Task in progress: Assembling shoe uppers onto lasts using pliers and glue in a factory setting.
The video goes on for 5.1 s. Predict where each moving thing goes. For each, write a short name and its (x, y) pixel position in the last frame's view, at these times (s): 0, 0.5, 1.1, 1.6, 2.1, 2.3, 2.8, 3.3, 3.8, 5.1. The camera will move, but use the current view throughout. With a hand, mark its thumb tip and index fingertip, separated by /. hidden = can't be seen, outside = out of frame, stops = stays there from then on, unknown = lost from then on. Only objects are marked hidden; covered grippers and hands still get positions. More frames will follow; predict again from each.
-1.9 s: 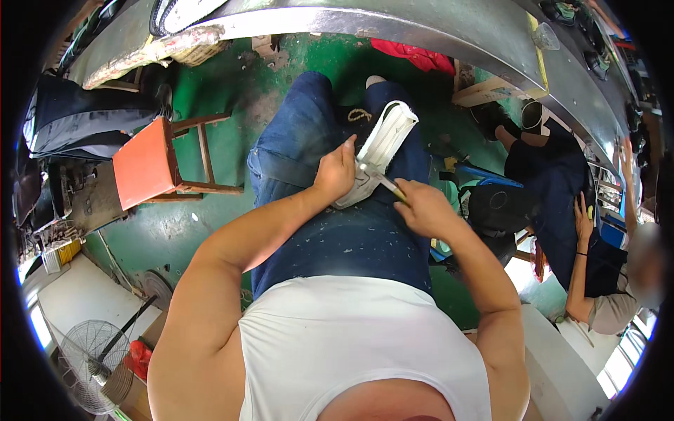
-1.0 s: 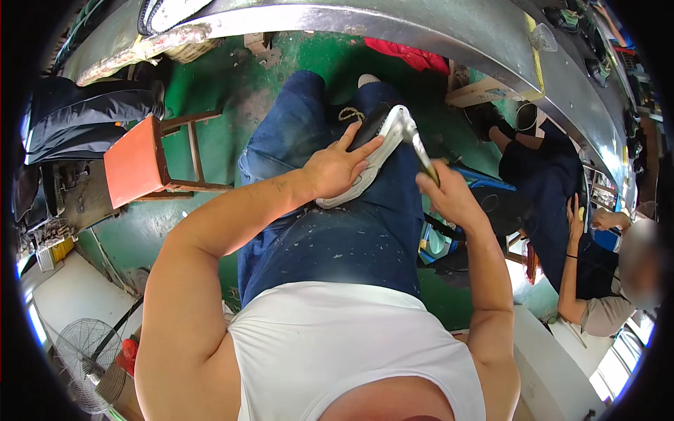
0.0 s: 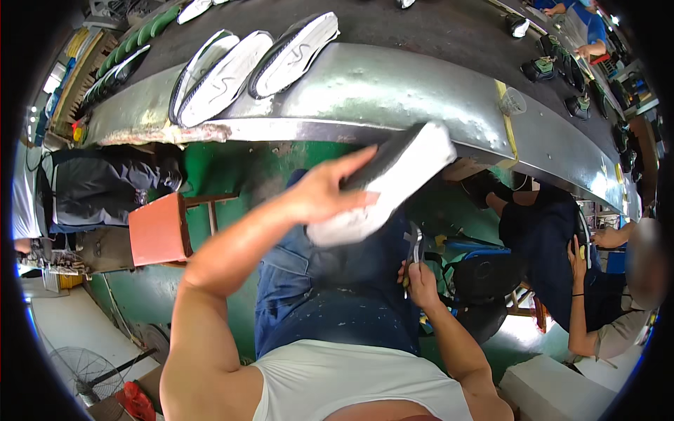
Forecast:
metal lasting pliers: (415, 248) (410, 242) (410, 239) (402, 202) (351, 213) (396, 169) (366, 245) (362, 237) (409, 244) (418, 180)
black shoe on green last: (384, 184) (407, 14) (408, 18) hidden hidden hidden hidden hidden hidden hidden
black shoe on green last: (295, 55) (295, 55) (295, 58) (356, 243) (352, 254) (348, 247) (341, 247) (335, 247) (351, 274) (368, 248)
left hand: (376, 197)/(372, 149) (381, 23)/(399, 2) (339, 27)/(332, 11) (367, 227)/(369, 184) (364, 223)/(369, 194) (355, 219)/(360, 193) (342, 217)/(347, 192) (334, 214)/(337, 193) (342, 296)/(344, 243) (357, 261)/(354, 229)
right hand: (413, 263)/(403, 265) (411, 254)/(399, 262) (407, 255)/(400, 258) (374, 237)/(390, 215) (381, 219)/(380, 200) (381, 202)/(384, 197) (361, 265)/(354, 262) (369, 257)/(375, 251) (379, 270)/(381, 255) (401, 191)/(397, 204)

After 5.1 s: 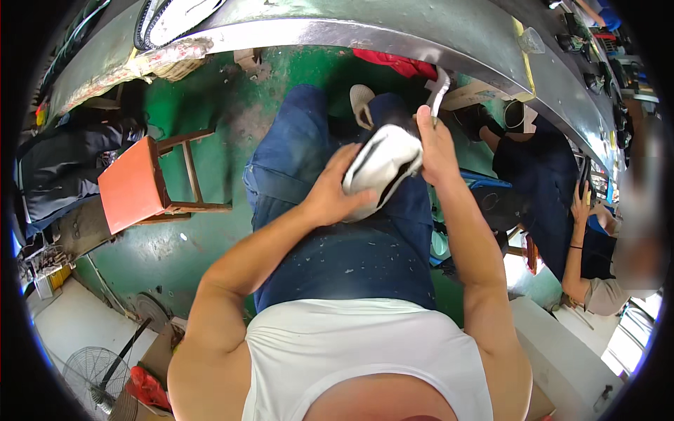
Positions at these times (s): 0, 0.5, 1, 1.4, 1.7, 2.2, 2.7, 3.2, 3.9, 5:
metal lasting pliers: (438, 98) (412, 116) (411, 92) (427, 97) (405, 101) (402, 114) (392, 189) (390, 165) (407, 154) (394, 178)
black shoe on green last: (379, 171) (364, 164) (374, 166) (372, 172) (372, 181) (363, 165) (382, 168) (369, 162) (374, 155) (375, 168)
left hand: (371, 185)/(363, 149) (381, 134)/(380, 112) (396, 142)/(393, 109) (387, 155)/(387, 119) (381, 167)/(386, 128) (339, 168)/(348, 152) (356, 199)/(361, 152) (346, 151)/(347, 143) (356, 195)/(337, 152) (358, 165)/(352, 168)
right hand: (421, 108)/(412, 122) (390, 144)/(399, 129) (415, 131)/(414, 110) (409, 125)/(402, 114) (389, 149)/(395, 127) (379, 153)/(400, 133) (405, 207)/(408, 194) (397, 189)/(405, 178) (407, 174)/(408, 174) (409, 201)/(408, 184)

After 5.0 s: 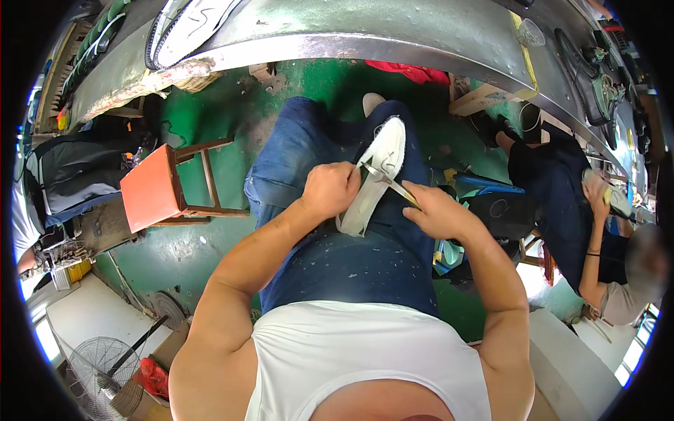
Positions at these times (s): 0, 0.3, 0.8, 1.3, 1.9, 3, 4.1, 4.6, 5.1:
metal lasting pliers: (392, 184) (390, 179) (399, 174) (389, 176) (425, 183) (393, 179) (387, 215) stops
black shoe on green last: (375, 175) (372, 175) (377, 173) (371, 169) (375, 172) (374, 176) (371, 73) (381, 71) outside
left hand: (357, 173)/(353, 176) (353, 168)/(356, 157) (374, 177)/(359, 145) (365, 174)/(358, 139) (371, 170)/(378, 143) (362, 212)/(350, 164) (326, 52)/(389, 56) (342, 56)/(397, 61) (375, 44)/(380, 44)
right hand: (407, 207)/(407, 190) (408, 203)/(418, 195) (413, 193)/(418, 176) (383, 185)/(387, 193) (425, 195)/(414, 197) (393, 196)/(407, 200) (403, 211)/(411, 191) (407, 144)/(426, 85) outside

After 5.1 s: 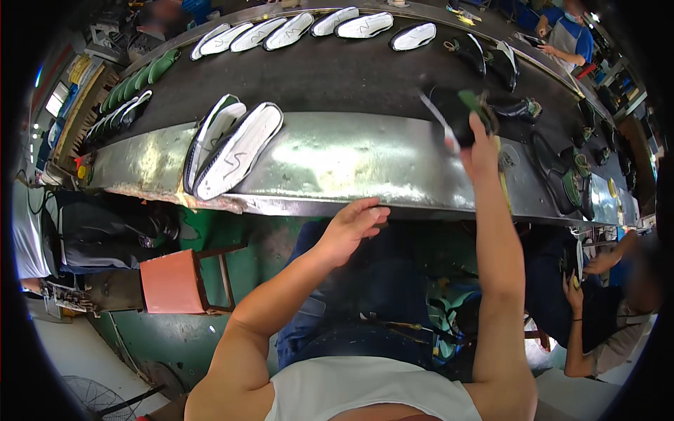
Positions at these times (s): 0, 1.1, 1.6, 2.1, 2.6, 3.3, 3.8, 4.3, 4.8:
metal lasting pliers: (388, 323) (388, 323) (388, 323) (373, 328) (418, 302) (387, 288) (380, 287) (427, 281) (428, 359)
black shoe on green last: (458, 116) (475, 92) stops
black shoe on green last: (364, 25) (374, 29) (359, 104) (342, 176) (368, 315) (333, 330) (337, 324) (346, 346) (367, 353)
black shoe on green last: (335, 21) (348, 18) (308, 92) (287, 136) stops
left hand: (374, 209)/(378, 200) (358, 36)/(335, 33) (309, 115)/(279, 116) (366, 156)/(351, 116) (364, 264)/(353, 221) (342, 284)/(344, 260) (345, 280)/(351, 256) (363, 323)/(363, 294) (370, 366)/(378, 356)
right hand: (466, 120)/(462, 115) (412, 137)/(416, 129) (410, 130)/(415, 124) (389, 336)/(394, 327) (415, 338)/(409, 324) (377, 322)/(373, 321) (376, 316)/(382, 303) (395, 323)/(399, 304) (380, 355)/(394, 342)

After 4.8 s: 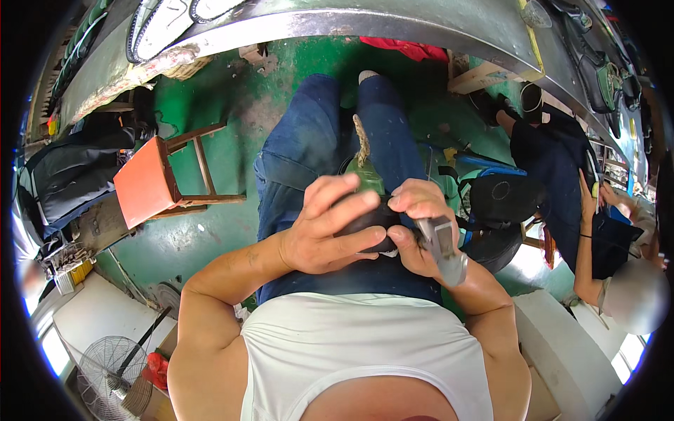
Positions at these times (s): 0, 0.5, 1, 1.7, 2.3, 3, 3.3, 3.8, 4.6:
metal lasting pliers: (440, 244) (442, 165) (406, 177) (395, 175) (404, 168) (389, 169) (388, 170) (426, 161) (449, 92)
black shoe on green last: (366, 205) (365, 182) (378, 162) (374, 161) (374, 163) (379, 165) (375, 158) (371, 139) (367, 148)
left hand: (368, 247)/(381, 229) (362, 216)/(372, 171) (352, 179)/(340, 169) (364, 156)/(362, 130) (366, 159)/(379, 129) (367, 181)/(354, 136) (357, 189)/(349, 139) (302, 98)/(369, 101) (369, 137)/(356, 116)
right hand: (383, 228)/(406, 205) (401, 193)/(415, 160) (412, 209)/(409, 186) (404, 197)/(402, 177) (401, 194)/(396, 188) (395, 183)/(404, 185) (394, 188)/(401, 185) (431, 164)/(411, 173) (439, 96)/(429, 100)

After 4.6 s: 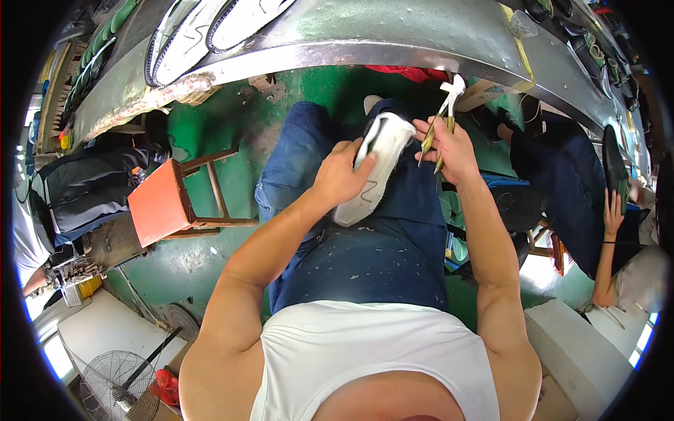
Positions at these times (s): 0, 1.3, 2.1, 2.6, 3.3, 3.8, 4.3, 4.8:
metal lasting pliers: (447, 111) (382, 198) (383, 199) (389, 197) (413, 182) (404, 159) (433, 169) (409, 124)
left hand: (375, 159)/(362, 139) (344, 163)/(349, 160) (335, 165)/(352, 164) (350, 166)/(352, 161) (370, 180)/(378, 154) (374, 186)/(382, 158) (377, 178)/(361, 141) (340, 164)/(316, 110)
right hand: (437, 115)/(429, 120) (395, 213)/(397, 199) (397, 216)/(399, 205) (409, 211)/(405, 191) (420, 204)/(419, 204) (407, 168)/(413, 168) (424, 182)/(419, 190) (383, 148)/(386, 143)

